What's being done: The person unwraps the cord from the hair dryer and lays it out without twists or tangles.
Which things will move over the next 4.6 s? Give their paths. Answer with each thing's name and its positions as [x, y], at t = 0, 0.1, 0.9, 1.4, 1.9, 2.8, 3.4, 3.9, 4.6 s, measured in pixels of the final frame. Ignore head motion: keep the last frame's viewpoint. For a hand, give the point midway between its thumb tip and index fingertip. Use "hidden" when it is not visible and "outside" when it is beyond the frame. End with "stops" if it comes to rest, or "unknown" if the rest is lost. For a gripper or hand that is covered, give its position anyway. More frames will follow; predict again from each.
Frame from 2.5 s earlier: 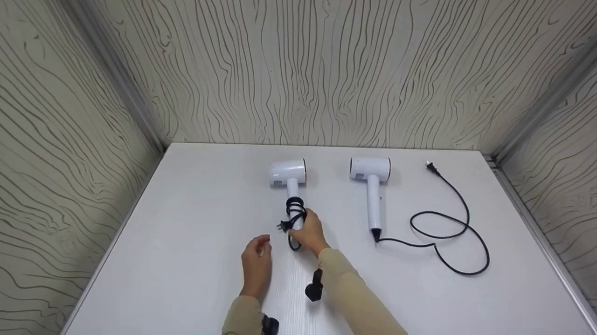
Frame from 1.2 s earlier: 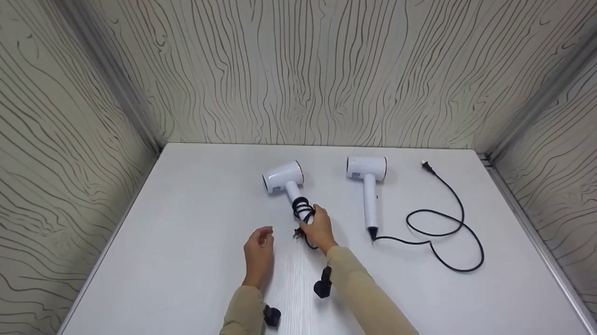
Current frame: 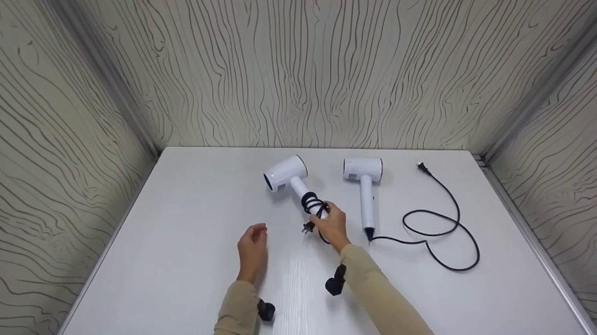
white hair dryer with black cord: [299, 187] [300, 187] [305, 188] [303, 192] [299, 195] [292, 204] [289, 207] [286, 206] [287, 212]
left hand: [272, 236] [272, 235] [266, 227] [262, 216] [262, 208] [266, 214] [264, 216] [261, 214] [263, 219]
right hand: [324, 218] [326, 218] [338, 218] [341, 217] [337, 219] [330, 224] [333, 219] [333, 222] [334, 214]

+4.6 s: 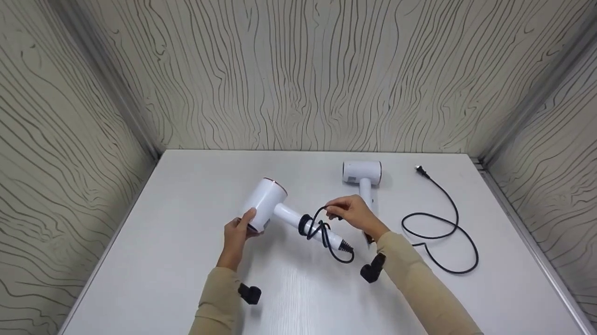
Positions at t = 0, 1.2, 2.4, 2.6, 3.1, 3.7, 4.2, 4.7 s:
white hair dryer with black cord: [286, 215] [274, 190] [270, 183] [269, 185] [264, 186] [274, 186] stops
left hand: [262, 222] [253, 208] [242, 200] [241, 201] [235, 202] [248, 202] stops
right hand: [333, 217] [331, 214] [332, 242] [335, 235] [339, 220] [333, 222] stops

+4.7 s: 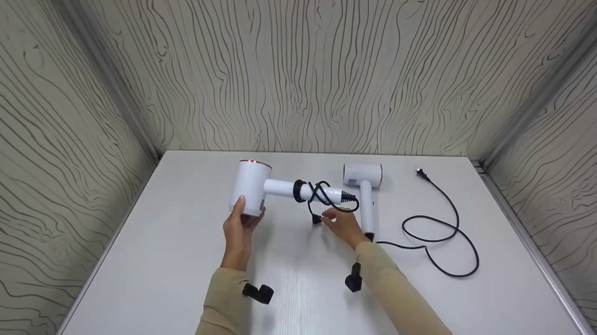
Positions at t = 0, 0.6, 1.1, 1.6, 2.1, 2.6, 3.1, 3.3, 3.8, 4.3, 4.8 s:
white hair dryer with black cord: [279, 187] [279, 189] [279, 191] [279, 197] [279, 202] [280, 210] [285, 220] [287, 223] [282, 218] [268, 205] [254, 196]
left hand: [253, 205] [252, 206] [252, 207] [250, 207] [251, 209] [252, 212] [259, 217] [260, 220] [255, 221] [241, 219] [227, 217]
right hand: [329, 224] [319, 213] [315, 216] [321, 214] [325, 210] [330, 208] [333, 202] [336, 199] [345, 192] [351, 190] [352, 199]

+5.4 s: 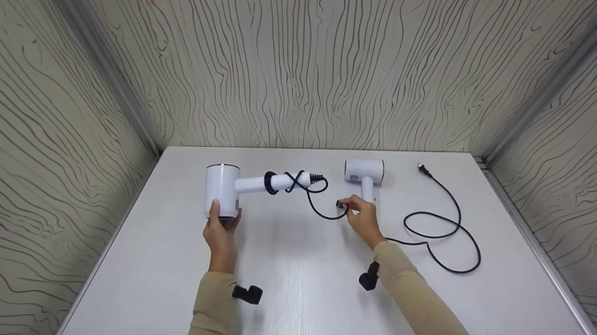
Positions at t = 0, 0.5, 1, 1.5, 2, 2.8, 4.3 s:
white hair dryer with black cord: [250, 185] [250, 180] [253, 180] [258, 180] [261, 182] [264, 183] [267, 189]
left hand: [224, 208] [224, 205] [225, 203] [231, 203] [234, 204] stops
right hand: [349, 213] [335, 229] [333, 234] [330, 226] [329, 225] [324, 206] [324, 197]

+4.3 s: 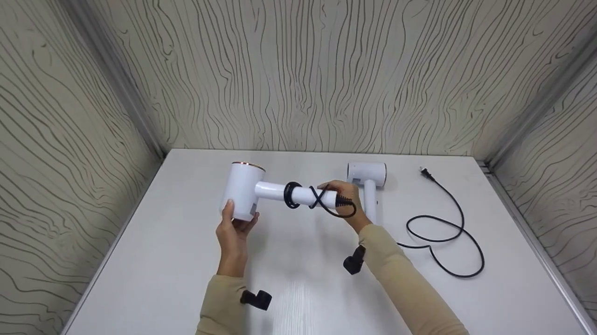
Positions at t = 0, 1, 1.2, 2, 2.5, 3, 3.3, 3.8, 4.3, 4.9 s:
white hair dryer with black cord: [270, 191] [279, 204] [276, 202] [261, 189] [263, 184] [262, 184] [263, 182] [268, 179] stops
right hand: [327, 199] [346, 192] [348, 195] [351, 213] [353, 228] [352, 234] [352, 233] [346, 235] [344, 237] [334, 232]

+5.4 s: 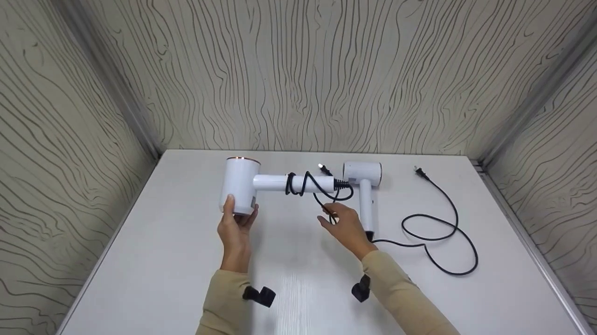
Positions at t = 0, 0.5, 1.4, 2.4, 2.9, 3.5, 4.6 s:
white hair dryer with black cord: [270, 183] [272, 184] [272, 186] [278, 201] [282, 210] [277, 207] [263, 198]
left hand: [241, 203] [242, 204] [242, 205] [247, 208] [251, 212] [247, 215] [234, 214]
right hand: [327, 221] [323, 212] [326, 211] [336, 202] [337, 199] [340, 199] [344, 215]

